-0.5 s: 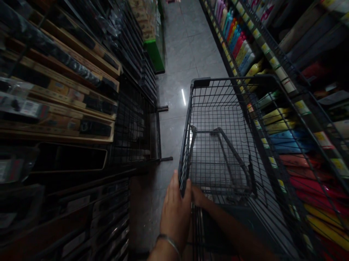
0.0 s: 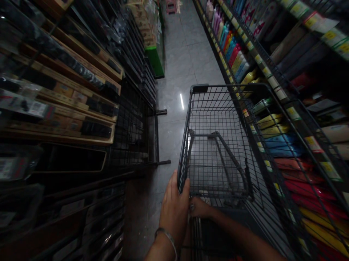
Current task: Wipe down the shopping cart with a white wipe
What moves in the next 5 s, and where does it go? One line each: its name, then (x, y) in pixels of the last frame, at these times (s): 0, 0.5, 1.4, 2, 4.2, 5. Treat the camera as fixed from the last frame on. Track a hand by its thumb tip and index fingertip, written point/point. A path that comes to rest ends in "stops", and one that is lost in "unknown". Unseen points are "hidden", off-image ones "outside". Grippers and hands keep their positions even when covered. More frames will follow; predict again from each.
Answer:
white wipe: hidden hidden (218, 204) (222, 205) (206, 198) (220, 199)
left hand: (175, 196)/(187, 180) (211, 218)/(216, 202) (214, 219)/(210, 208) (218, 224)/(212, 209) (208, 207)/(203, 205) (206, 206)/(202, 206)

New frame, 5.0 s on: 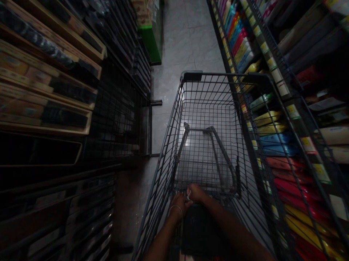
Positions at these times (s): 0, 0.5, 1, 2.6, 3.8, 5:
white wipe: (207, 195) (215, 197) (197, 153) (179, 79) (150, 184) (133, 251)
dark wire shopping cart: (208, 170) (207, 169) (208, 169) (210, 164) (215, 192) (210, 199)
left hand: (192, 202)/(188, 202) (191, 201)/(187, 201) (194, 194)/(193, 191) (169, 207)/(162, 179) (148, 234)/(151, 220) (137, 239)/(143, 225)

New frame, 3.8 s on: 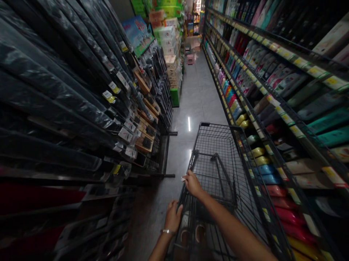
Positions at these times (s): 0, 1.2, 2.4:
white wipe: (184, 178) (175, 210) (174, 219)
left hand: (181, 206)/(181, 202) (177, 205)/(178, 202) (175, 214)/(175, 210)
right hand: (179, 180)/(181, 177) (173, 211)/(176, 210) (174, 211)/(177, 208)

